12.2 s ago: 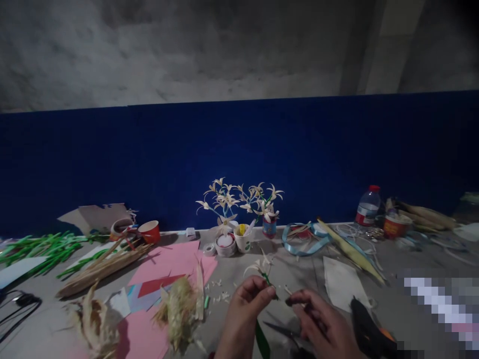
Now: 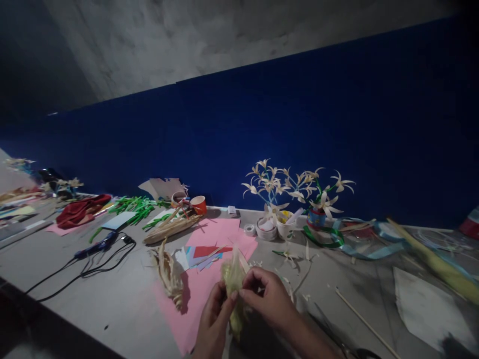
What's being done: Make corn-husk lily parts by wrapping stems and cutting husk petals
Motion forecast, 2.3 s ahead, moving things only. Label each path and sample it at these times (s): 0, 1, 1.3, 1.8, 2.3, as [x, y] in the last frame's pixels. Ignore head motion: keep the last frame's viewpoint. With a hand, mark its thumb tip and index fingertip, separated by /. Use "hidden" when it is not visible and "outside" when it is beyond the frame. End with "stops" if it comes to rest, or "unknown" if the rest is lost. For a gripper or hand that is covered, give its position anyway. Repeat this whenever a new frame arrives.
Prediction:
pale green corn husk bundle: [234, 286] [234, 283] [234, 283] [215, 294] hidden
thin pale husk strip: hidden hidden hidden [236, 292] [249, 298]
left hand: [237, 292]/[235, 280] [237, 292]/[237, 286] [236, 295]/[237, 289] [212, 284]/[214, 285] unknown
right hand: [244, 293]/[245, 293] [245, 298]/[245, 298] [246, 299]/[246, 299] [248, 299]/[250, 302] [259, 303]/[264, 313]

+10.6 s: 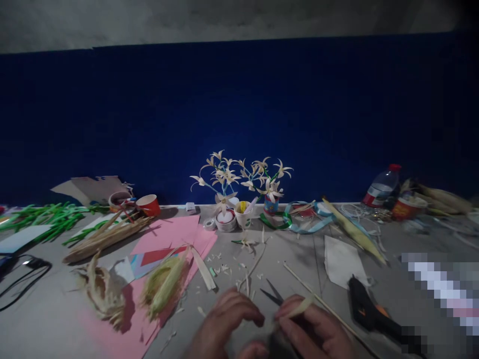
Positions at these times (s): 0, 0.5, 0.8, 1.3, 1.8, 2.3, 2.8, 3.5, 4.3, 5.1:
thin pale husk strip: hidden hidden hidden hidden [265, 301] [271, 304] [277, 310] [281, 308] [279, 312] [275, 318]

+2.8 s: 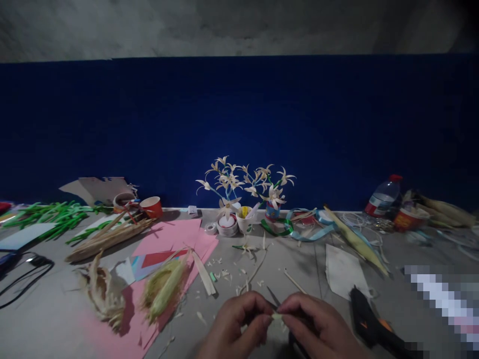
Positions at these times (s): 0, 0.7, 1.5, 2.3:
left hand: [272, 317]/[272, 324] [263, 318]/[270, 325] [254, 317]/[260, 324] [262, 332]/[265, 338]
right hand: [283, 316]/[279, 322] [295, 314]/[282, 291] [292, 315]/[288, 311] [282, 323]/[286, 335]

